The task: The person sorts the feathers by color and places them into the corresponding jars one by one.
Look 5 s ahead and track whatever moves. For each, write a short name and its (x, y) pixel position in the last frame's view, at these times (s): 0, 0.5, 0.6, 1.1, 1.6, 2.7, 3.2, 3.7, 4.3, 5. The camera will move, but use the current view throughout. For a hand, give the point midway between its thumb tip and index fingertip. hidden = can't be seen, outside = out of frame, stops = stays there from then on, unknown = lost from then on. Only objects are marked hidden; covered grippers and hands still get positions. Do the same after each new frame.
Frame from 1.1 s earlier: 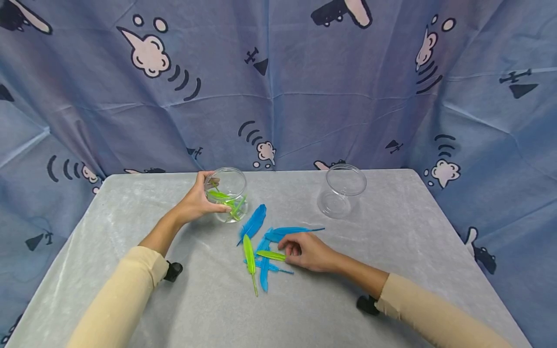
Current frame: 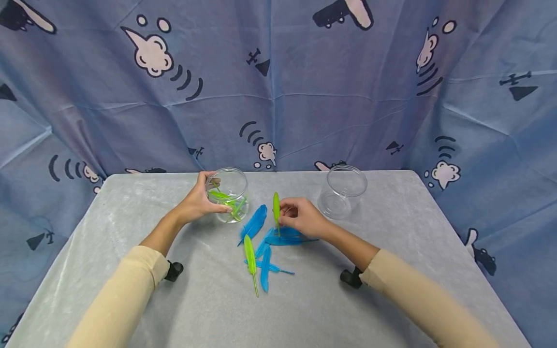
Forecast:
green feather: (277, 210) (267, 185) (265, 179) (252, 161) (237, 161) hidden hidden hidden hidden hidden
right hand: (286, 218) (275, 194) (273, 189) (260, 171) (247, 168) (249, 176) (262, 187) (260, 219) (256, 228) (253, 234)

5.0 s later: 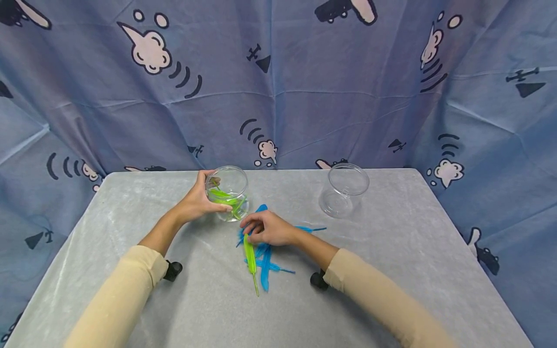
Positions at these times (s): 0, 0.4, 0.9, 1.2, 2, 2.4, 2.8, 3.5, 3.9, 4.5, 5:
green feather: (251, 257) (250, 257) (251, 257) (251, 249) (249, 225) (250, 207) (253, 185) (245, 164) (243, 162) (236, 183) hidden
right hand: (253, 233) (253, 235) (252, 235) (254, 228) (257, 202) (260, 184) (263, 162) (263, 142) (261, 150) (251, 171) (256, 171)

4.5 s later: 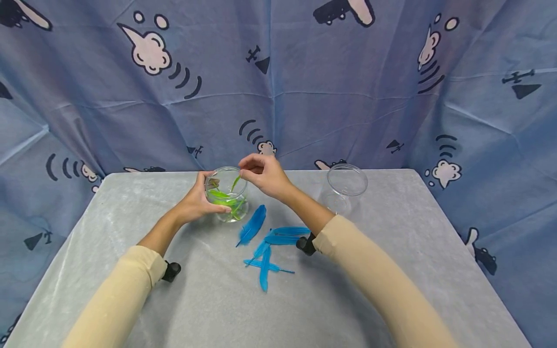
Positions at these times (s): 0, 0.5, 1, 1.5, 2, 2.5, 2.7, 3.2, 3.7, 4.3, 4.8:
right hand: (249, 171) (255, 171) (297, 156) (345, 163) (357, 177) (357, 180) stops

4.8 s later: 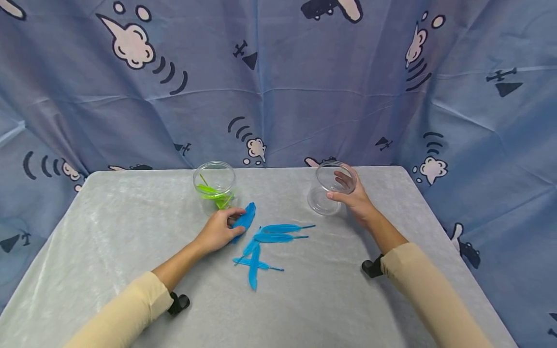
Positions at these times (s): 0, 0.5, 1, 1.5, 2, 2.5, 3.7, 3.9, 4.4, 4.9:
broad blue feather: (245, 219) (251, 213) (271, 190) (284, 173) (298, 155) (314, 158) (321, 187) stops
left hand: (255, 219) (262, 216) (277, 198) (293, 179) (311, 162) (326, 160) (340, 182) (330, 183) (291, 200) (273, 219)

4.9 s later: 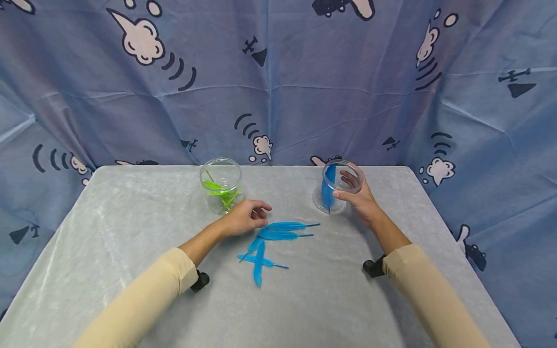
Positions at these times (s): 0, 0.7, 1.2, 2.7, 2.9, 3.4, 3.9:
blue feather: (287, 226) (287, 226) (290, 226) (299, 188) (302, 180) (312, 167) (327, 175)
left hand: (279, 217) (287, 222) (290, 222) (294, 182) (297, 173) (308, 159) (325, 163)

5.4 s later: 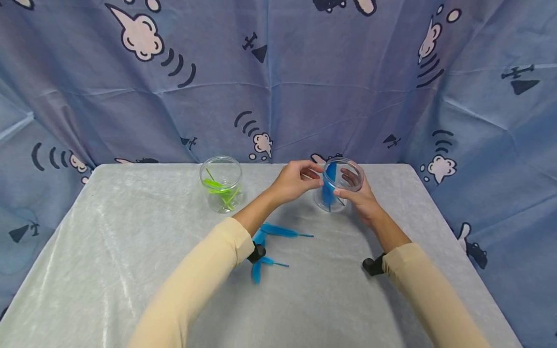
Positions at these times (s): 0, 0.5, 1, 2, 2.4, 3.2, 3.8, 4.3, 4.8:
blue feather: (281, 231) (281, 231) (281, 231) (282, 231) (283, 230) (288, 211) (299, 189) (305, 173) (317, 164)
left hand: (332, 177) (304, 201) (279, 212) (276, 225) (276, 224) (283, 206) (293, 186) (298, 170) (308, 161)

